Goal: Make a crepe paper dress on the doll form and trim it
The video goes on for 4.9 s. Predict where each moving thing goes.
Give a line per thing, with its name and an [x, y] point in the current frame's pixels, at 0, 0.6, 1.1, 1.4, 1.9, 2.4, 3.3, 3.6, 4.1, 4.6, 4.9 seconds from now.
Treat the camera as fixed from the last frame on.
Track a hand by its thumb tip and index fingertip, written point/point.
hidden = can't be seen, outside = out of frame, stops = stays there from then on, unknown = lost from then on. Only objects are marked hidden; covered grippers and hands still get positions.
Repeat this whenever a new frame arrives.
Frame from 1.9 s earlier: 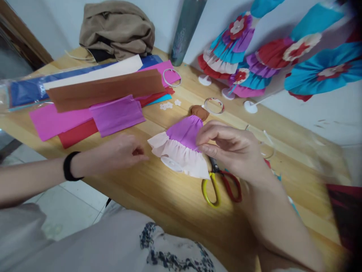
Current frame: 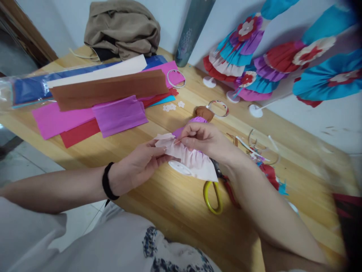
left hand: [172, 149]/[176, 138] [169, 140]/[177, 135] [171, 141]/[177, 137] [172, 141]/[178, 138] [173, 144]/[179, 138] [168, 142]/[178, 137] [177, 150]/[179, 145] [178, 152]/[180, 146] [177, 154]/[180, 144] [174, 150]/[176, 143] [172, 148]/[178, 139]

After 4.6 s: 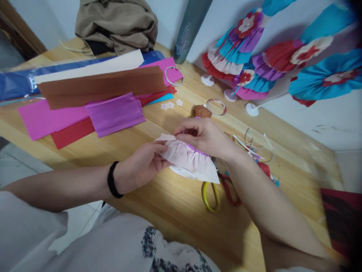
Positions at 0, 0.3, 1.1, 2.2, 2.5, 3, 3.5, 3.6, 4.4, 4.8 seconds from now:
doll form in brown, purple and pale pink crepe dress: [189, 147] [188, 147] [189, 144] [192, 133] [192, 133] [193, 133] [192, 131] [193, 131] [189, 142] [187, 140]
left hand: [172, 150]/[175, 143] [171, 148]/[176, 139] [170, 146]/[174, 139] [166, 142]/[173, 140] [166, 137]/[173, 142] unknown
right hand: [176, 136]/[175, 141] [178, 138]/[178, 143] [175, 140]/[171, 143] [181, 149]/[165, 150] [178, 150]/[166, 152] [180, 146]/[169, 141] [182, 147]/[172, 143] [181, 147]/[172, 144] [215, 138]/[210, 136] [205, 124]/[208, 123]

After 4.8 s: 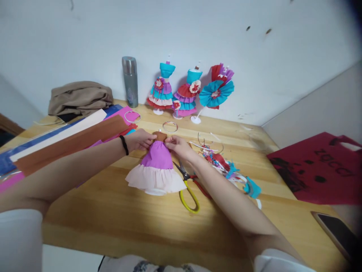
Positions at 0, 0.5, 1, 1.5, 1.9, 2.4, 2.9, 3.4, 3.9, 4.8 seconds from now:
doll form in brown, purple and pale pink crepe dress: [157, 161] [155, 159] [162, 131] [169, 128] [172, 129] [155, 106] [157, 110] [155, 112] [152, 112] [158, 145]
left hand: [158, 137]/[153, 137] [163, 134]/[160, 135] unknown
right hand: [163, 145]/[166, 143] [167, 143]/[168, 137] [165, 158]/[161, 143] [169, 148]/[167, 136] [169, 153]/[168, 135] [171, 143]/[174, 135] [172, 142]/[177, 143] [169, 148]/[174, 145] [167, 149]/[175, 151] [199, 185]/[196, 187]

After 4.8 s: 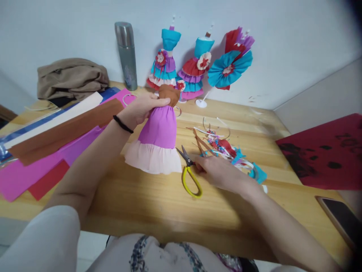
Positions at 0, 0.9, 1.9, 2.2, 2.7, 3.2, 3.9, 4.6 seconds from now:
doll form in brown, purple and pale pink crepe dress: [159, 131] [152, 137] [154, 136] [155, 132] [172, 102] [171, 102] [168, 107] [168, 107]
scissors with red and yellow handles: [191, 168] [207, 139] [219, 167] [217, 158] [218, 149] [210, 150] [206, 153] [202, 161]
left hand: [171, 101]/[166, 106] [154, 108]/[159, 114] [157, 106]/[157, 110] [159, 100]/[156, 107] [182, 89]/[176, 91] [178, 84]/[175, 80] [167, 107]/[153, 73] [184, 154]/[181, 158]
right hand: [201, 171]/[198, 173] [221, 150]/[199, 135] [227, 177]/[202, 172] [226, 167]/[198, 166] [229, 150]/[201, 160] [219, 150]/[192, 160] [213, 153]/[187, 161] [205, 164]/[187, 170]

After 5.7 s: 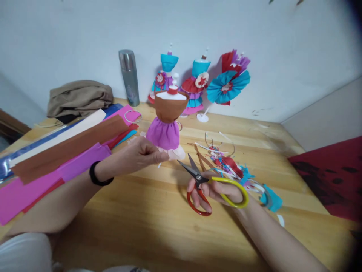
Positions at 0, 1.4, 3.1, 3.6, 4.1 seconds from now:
doll form in brown, purple and pale pink crepe dress: [165, 127] [158, 142] [172, 172] [180, 180] [177, 177]
scissors with red and yellow handles: [204, 182] [196, 204] [214, 115] [206, 118] [204, 120]
left hand: [173, 157]/[142, 164] [165, 119]/[164, 122] unknown
right hand: [214, 186]/[193, 195] [200, 217]/[181, 211] [194, 119]/[200, 112] [188, 121]/[193, 111] [185, 117]/[186, 117]

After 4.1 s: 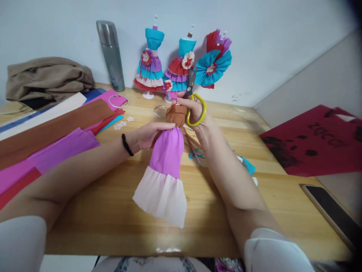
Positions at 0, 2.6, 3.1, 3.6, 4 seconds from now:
doll form in brown, purple and pale pink crepe dress: [167, 155] hidden hidden hidden [143, 132]
scissors with red and yellow handles: [191, 97] [179, 179] [173, 183] [176, 184] [201, 159]
right hand: [172, 94]/[174, 96] [190, 182]/[161, 202] [182, 189]/[154, 208] [177, 200]/[161, 206] [197, 170]/[198, 172]

